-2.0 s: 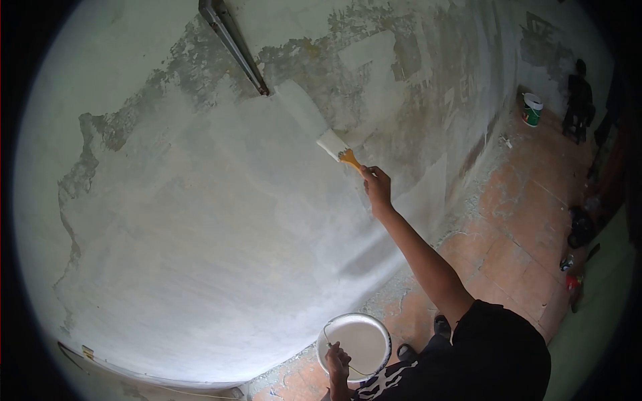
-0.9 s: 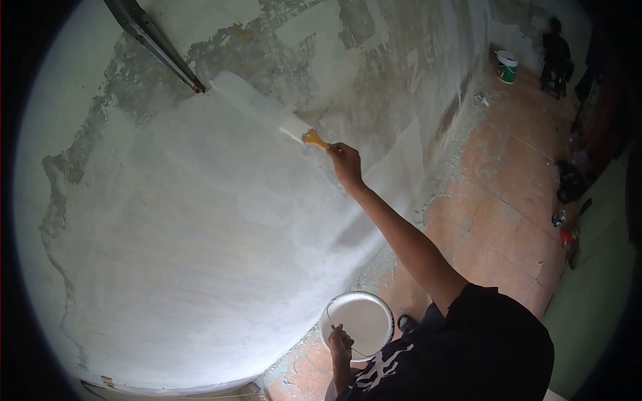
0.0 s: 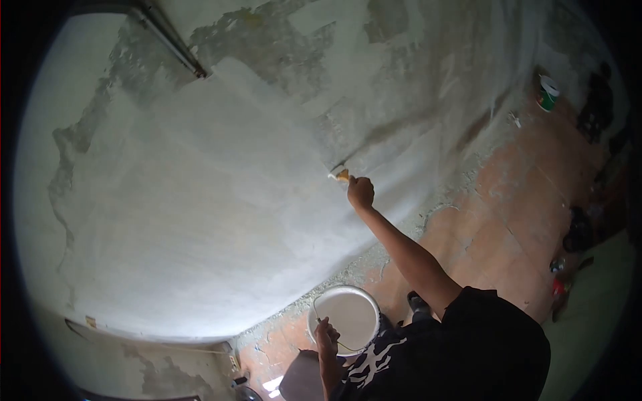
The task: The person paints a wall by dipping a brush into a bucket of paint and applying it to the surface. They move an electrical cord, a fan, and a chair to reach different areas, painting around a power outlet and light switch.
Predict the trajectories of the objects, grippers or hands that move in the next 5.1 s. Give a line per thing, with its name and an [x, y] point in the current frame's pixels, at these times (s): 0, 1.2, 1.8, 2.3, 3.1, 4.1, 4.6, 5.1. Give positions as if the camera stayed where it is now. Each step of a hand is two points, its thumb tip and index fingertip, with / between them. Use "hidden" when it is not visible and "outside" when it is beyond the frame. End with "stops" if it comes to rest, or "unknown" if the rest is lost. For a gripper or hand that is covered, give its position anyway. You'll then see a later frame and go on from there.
paintbrush with yellow handle: [342, 175] [354, 191] [356, 196] [387, 242] [359, 304] [406, 289] [437, 259] [463, 229]
white paint bucket with wire handle: [344, 320] [362, 316] [361, 315] [371, 308] [369, 327] [392, 306] [426, 277] [449, 248]
brown backless swivel chair: [304, 377] [304, 377] [304, 377] [304, 377] [304, 377] [304, 377] [336, 367] [387, 329]
left hand: [326, 318]/[323, 329] [346, 314]/[346, 324] [351, 310]/[352, 317] [363, 304]/[367, 311] [367, 318]/[368, 322] [353, 378]/[348, 374] [370, 377]/[368, 371] [433, 332]/[430, 330]
right hand: [351, 176]/[353, 187] [361, 193]/[364, 204] [374, 204]/[373, 214] [405, 247]/[408, 257] [374, 310]/[366, 318] [413, 295]/[410, 302] [444, 264]/[442, 271] [468, 234]/[464, 241]

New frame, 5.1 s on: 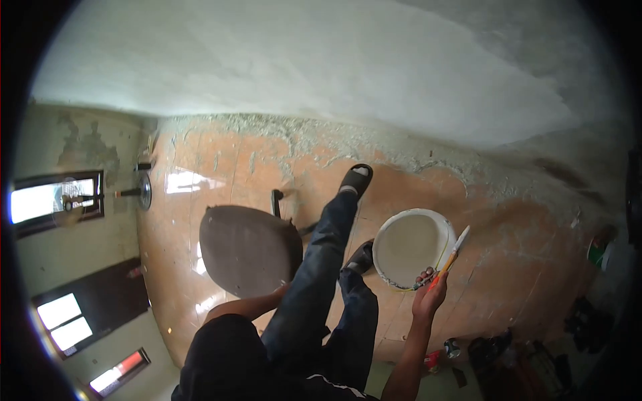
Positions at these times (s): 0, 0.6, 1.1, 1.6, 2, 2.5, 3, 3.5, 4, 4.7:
paintbrush with yellow handle: [451, 257] [449, 249] [419, 235] [419, 232] [422, 236] [426, 235] [430, 242] [431, 261] hidden hidden
white paint bucket with wire handle: [413, 249] [423, 234] [403, 226] [401, 230] [391, 229] stops
brown backless swivel chair: [250, 251] [287, 273] [292, 267] [317, 259] [317, 259] [317, 259] [317, 259] [317, 259] hidden hidden
left hand: [300, 293]/[303, 284] [225, 215]/[215, 207] [231, 194]/[221, 192] [226, 211]/[220, 215] [233, 188]/[230, 192] [251, 173]/[254, 168] [277, 178]/[280, 173] [372, 218]/[376, 218] [353, 205]/[356, 203] [269, 137]/[273, 135]
right hand: [448, 271]/[434, 269] [438, 263]/[428, 258] [410, 247]/[398, 243] [409, 244]/[399, 239] [415, 241]/[403, 237] [413, 232]/[410, 235] [417, 249]/[412, 248] [413, 283]/[407, 272] unknown

